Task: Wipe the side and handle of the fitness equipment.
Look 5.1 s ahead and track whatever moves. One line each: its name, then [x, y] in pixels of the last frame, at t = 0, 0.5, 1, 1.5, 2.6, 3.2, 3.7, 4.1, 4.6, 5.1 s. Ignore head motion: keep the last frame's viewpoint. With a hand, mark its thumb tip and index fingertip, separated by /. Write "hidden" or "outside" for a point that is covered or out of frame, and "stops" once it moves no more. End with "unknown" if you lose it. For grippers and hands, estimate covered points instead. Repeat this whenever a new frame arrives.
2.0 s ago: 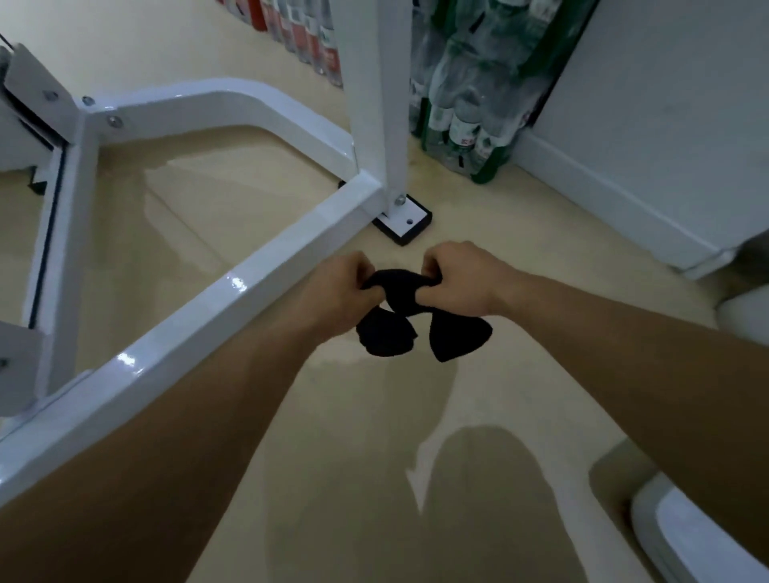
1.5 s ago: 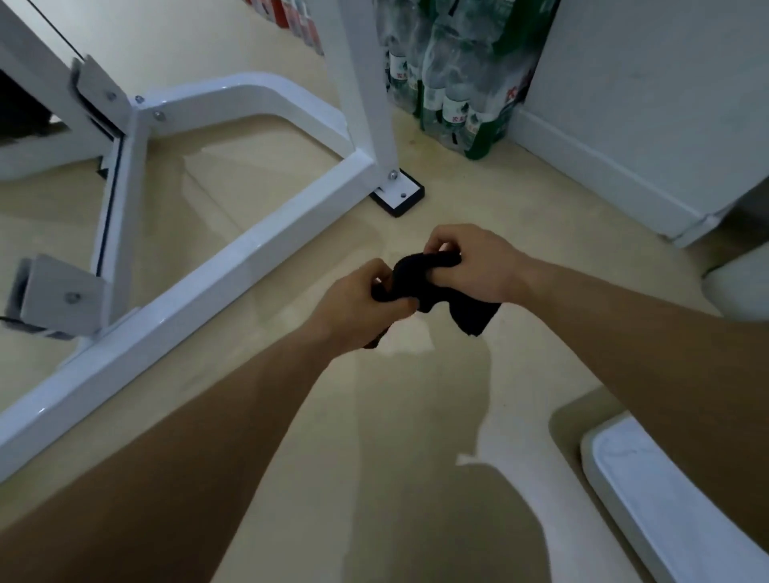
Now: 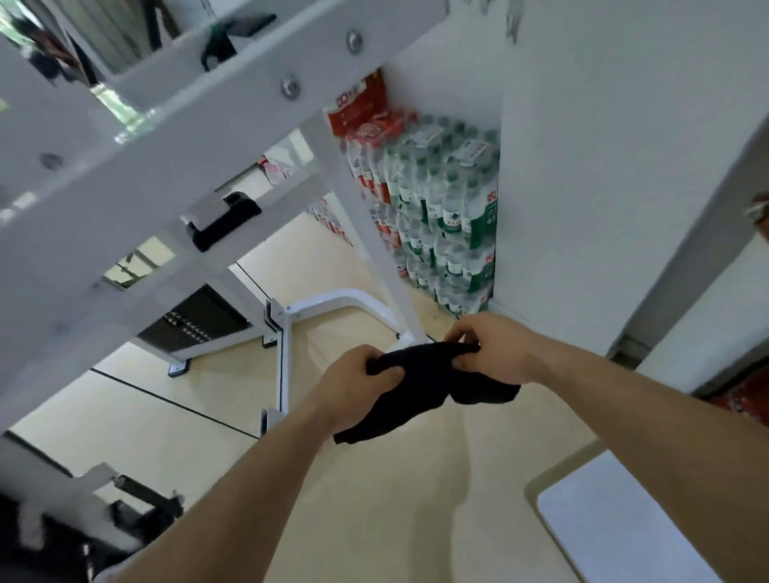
black cleaning cloth: [423, 379] [328, 265] [343, 226] [330, 166] [311, 130] [316, 128] [321, 141] [343, 179] [354, 202] [375, 253]
left hand: [399, 366]/[390, 373] [294, 248]/[308, 268] [304, 216]/[303, 218] [288, 139]/[276, 154] [311, 142]/[293, 127] [298, 124]/[270, 107] [322, 151]/[286, 135] [337, 192]/[317, 176] [348, 206]/[321, 194] [376, 254]/[349, 244]
right hand: [451, 359]/[446, 353] [356, 239]/[372, 238] [362, 188]/[369, 201] [340, 120]/[345, 131] [317, 136]/[310, 126] [319, 114]/[302, 114] [332, 137]/[312, 139] [347, 173]/[333, 168] [360, 197]/[345, 195] [382, 247]/[370, 244]

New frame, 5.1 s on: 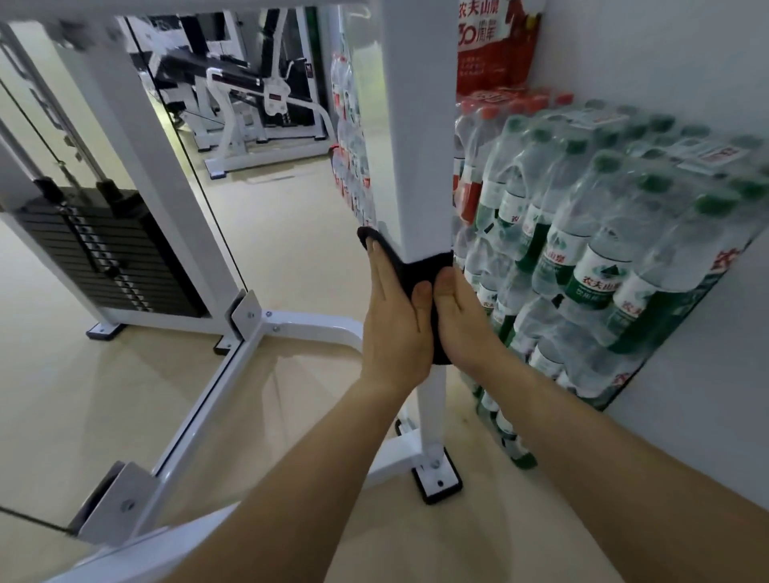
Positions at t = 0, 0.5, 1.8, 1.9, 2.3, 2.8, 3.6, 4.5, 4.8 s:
black cleaning cloth: [421, 272] [424, 295] [430, 448] [430, 450] [430, 430] [428, 408] [428, 479] outside hidden
left hand: [421, 271]/[371, 229] [422, 294]/[376, 255] [430, 449]/[406, 414] [431, 449]/[404, 415] [432, 427]/[400, 392] [431, 408]/[396, 372] [414, 466]/[409, 434] outside outside
right hand: [441, 265]/[417, 250] [444, 288]/[421, 269] [438, 442]/[434, 429] [438, 443]/[434, 432] [439, 420]/[434, 401] [442, 400]/[434, 380] [437, 456]/[440, 457] outside unknown

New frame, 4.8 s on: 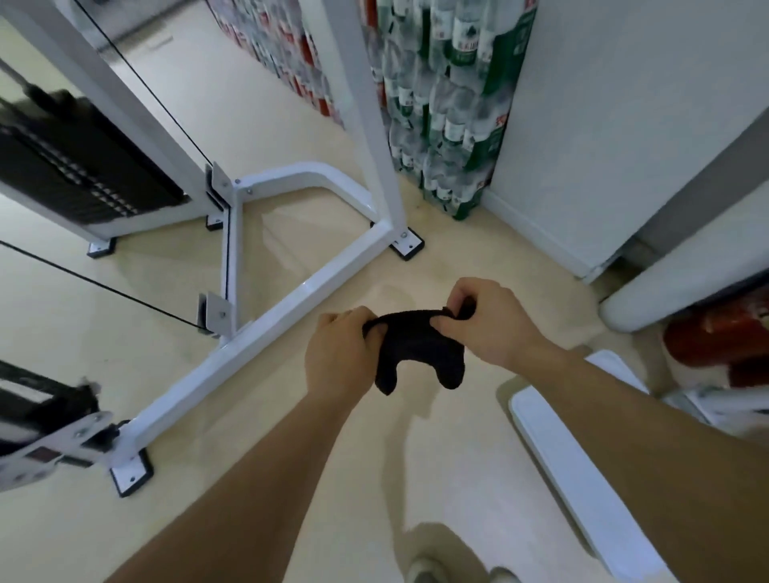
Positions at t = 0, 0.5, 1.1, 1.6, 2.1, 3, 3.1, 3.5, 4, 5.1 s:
black cleaning cloth: [416, 339] [432, 538] hidden hidden hidden hidden hidden hidden outside outside
left hand: [377, 321]/[379, 330] [311, 478]/[294, 497] unknown
right hand: [436, 321]/[452, 319] [542, 480]/[553, 523] unknown

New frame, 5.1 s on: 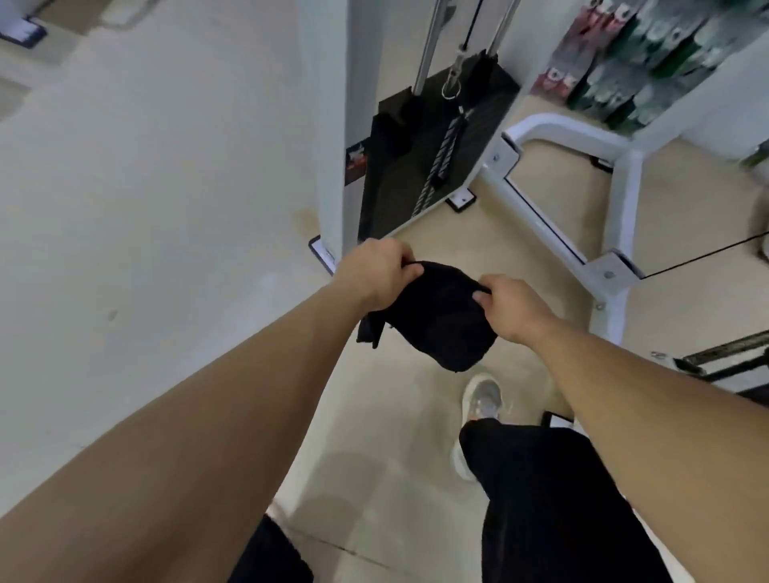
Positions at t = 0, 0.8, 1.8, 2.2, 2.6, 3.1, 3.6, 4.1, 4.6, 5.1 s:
black cleaning cloth: [435, 313] [536, 220] [516, 194] [558, 244] [533, 220] [468, 325] [364, 468] hidden hidden hidden
left hand: [421, 262]/[412, 267] [521, 201]/[520, 204] [508, 202]/[516, 184] [552, 241]/[565, 229] [519, 220]/[522, 218] [461, 329]/[453, 318] [358, 462]/[379, 469] unknown
right hand: [479, 292]/[479, 305] [565, 216]/[561, 221] [515, 200]/[526, 189] [555, 241]/[571, 239] [540, 233]/[538, 223] [482, 328]/[483, 323] [383, 464]/[365, 429] unknown

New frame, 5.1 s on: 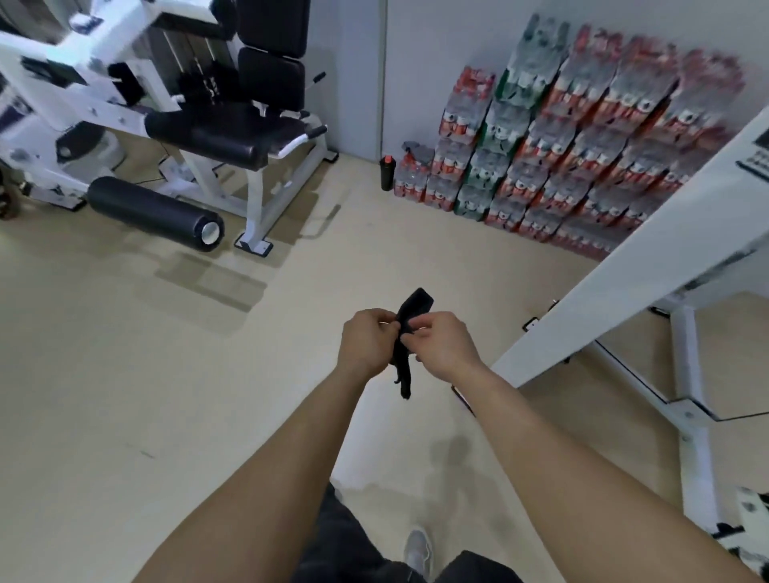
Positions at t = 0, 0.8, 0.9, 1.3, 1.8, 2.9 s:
black cleaning cloth: [405, 334] [397, 161] [414, 139] [482, 69] [548, 39] [659, 47]
left hand: [390, 325]/[402, 325] [393, 141]/[407, 141] [409, 122]/[422, 123] [477, 58]/[489, 58] [538, 28]/[548, 31] [656, 26]/[658, 25]
right hand: [408, 340]/[408, 342] [428, 166]/[423, 158] [440, 151]/[436, 145] [492, 90]/[496, 78] [576, 40]/[577, 32] [683, 39]/[688, 37]

